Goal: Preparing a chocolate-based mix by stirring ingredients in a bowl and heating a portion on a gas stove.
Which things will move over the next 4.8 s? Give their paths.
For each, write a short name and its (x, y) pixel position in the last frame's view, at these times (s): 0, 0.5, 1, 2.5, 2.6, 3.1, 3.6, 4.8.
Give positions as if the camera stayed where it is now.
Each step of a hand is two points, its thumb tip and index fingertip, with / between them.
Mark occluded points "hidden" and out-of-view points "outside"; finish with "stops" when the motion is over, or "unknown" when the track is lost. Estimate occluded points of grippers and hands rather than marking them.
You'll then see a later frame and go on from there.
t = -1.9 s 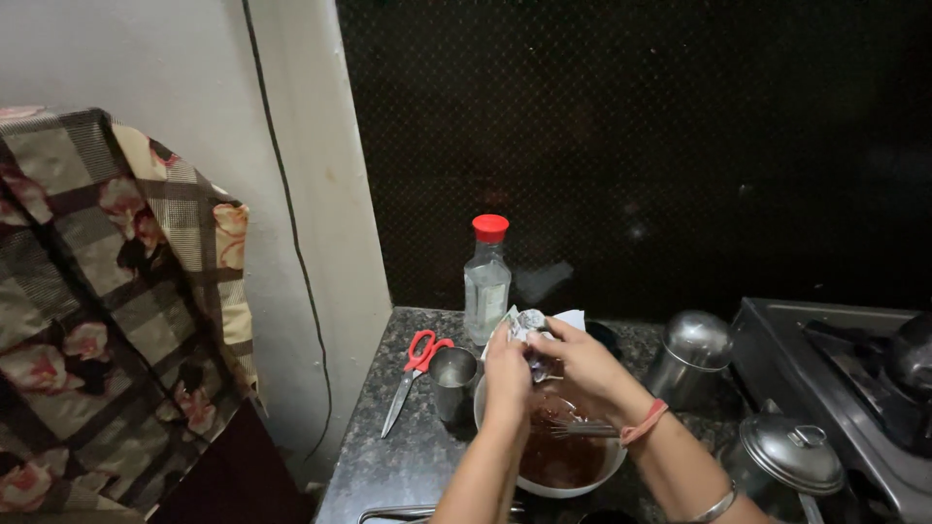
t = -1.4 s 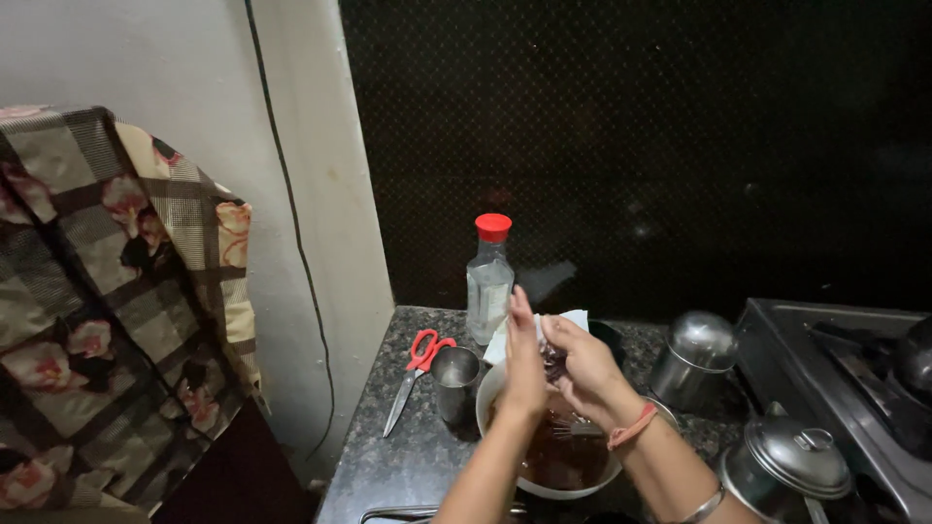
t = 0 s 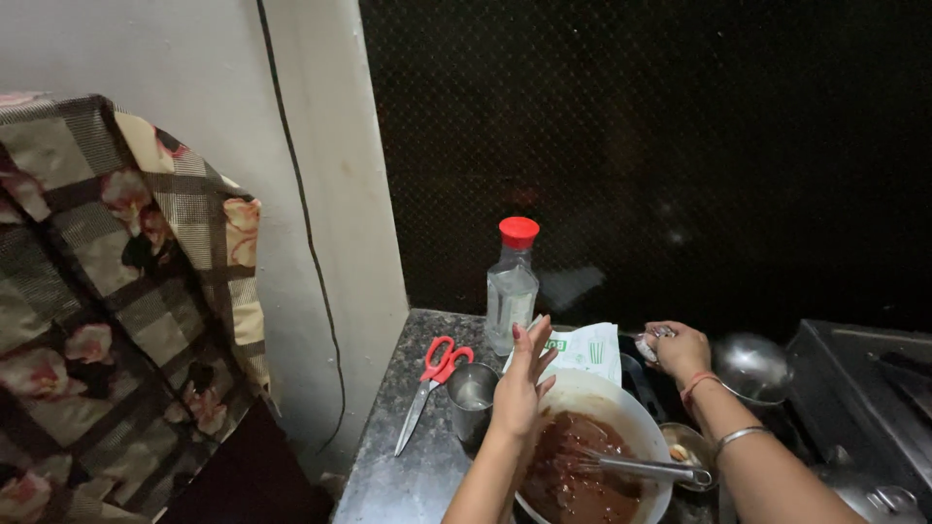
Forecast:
steel whisk: (629, 464) (629, 464) (619, 431) (553, 442) (591, 464) (597, 432) (590, 430) (609, 458)
white bowl of chocolate batter: (588, 454) (588, 454) (594, 431) (571, 449) (574, 453) (580, 444) (581, 452) (590, 456)
left hand: (514, 331)/(544, 319) (517, 338)/(539, 322) (550, 397)/(546, 384) (511, 428)/(506, 413) (510, 427)/(506, 411) (509, 426)/(506, 406) (510, 430)/(507, 410) (515, 433)/(513, 416)
right hand: (646, 333)/(645, 326) (635, 332)/(648, 319) (632, 435)/(639, 422) (607, 461)/(616, 459) (626, 483)/(634, 472) (631, 450)/(647, 445) (640, 447)/(646, 444) (640, 467)/(644, 461)

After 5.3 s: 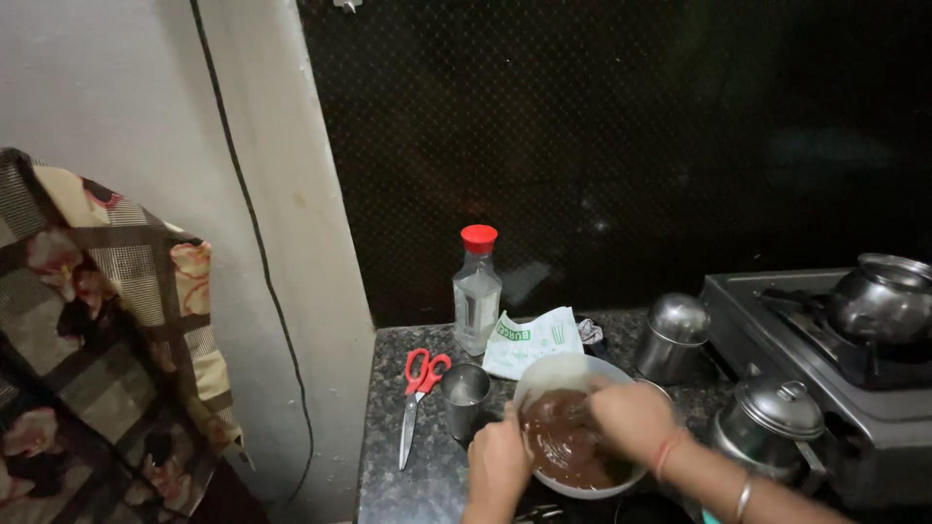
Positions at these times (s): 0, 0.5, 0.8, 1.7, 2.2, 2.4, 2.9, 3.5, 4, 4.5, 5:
steel whisk: (582, 418) (581, 436) (593, 414) (615, 404) (622, 404) (598, 439) (607, 360) (639, 402) (632, 408) (585, 433) (591, 428)
right hand: (607, 431)/(614, 425) (613, 460)/(602, 451) (622, 416)/(622, 410) (639, 418)/(631, 402) (641, 422)/(634, 412) (612, 446)/(622, 439) (627, 384)/(623, 366) (661, 437)/(653, 416) (655, 430)/(647, 410) (597, 439)/(589, 425) (609, 442)/(604, 429)

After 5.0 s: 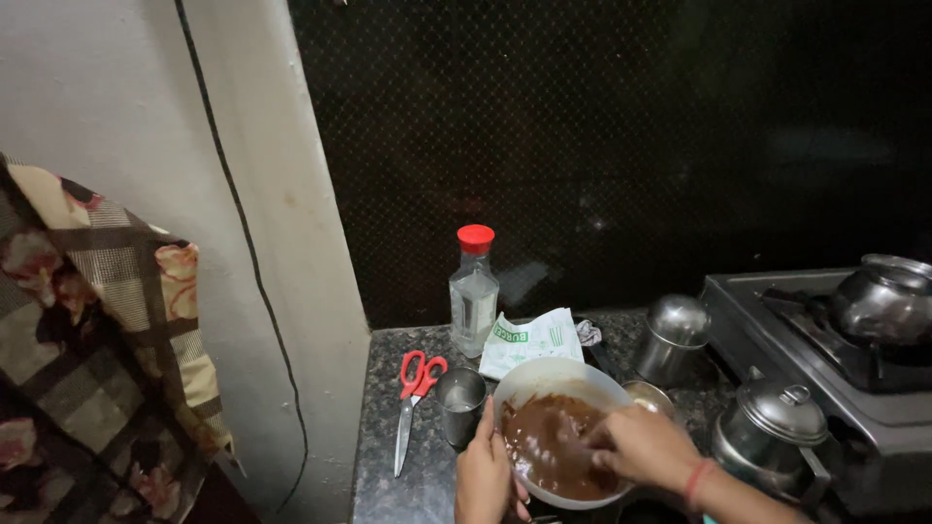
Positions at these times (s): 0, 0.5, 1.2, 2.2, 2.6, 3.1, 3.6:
steel whisk: (582, 437) (585, 430) (576, 416) (572, 437) (579, 440) (571, 456) (568, 440)
left hand: (497, 435)/(493, 400) (491, 436)/(488, 400) (496, 439)/(497, 396) (508, 445)/(496, 402) (508, 448)/(497, 405) (514, 462)/(497, 414) (516, 457)/(493, 414)
right hand: (601, 450)/(595, 437) (598, 443)/(594, 430) (584, 431)/(598, 421) (593, 468)/(578, 454) (617, 455)/(580, 447) (589, 464)/(583, 449) (587, 446)/(589, 432)

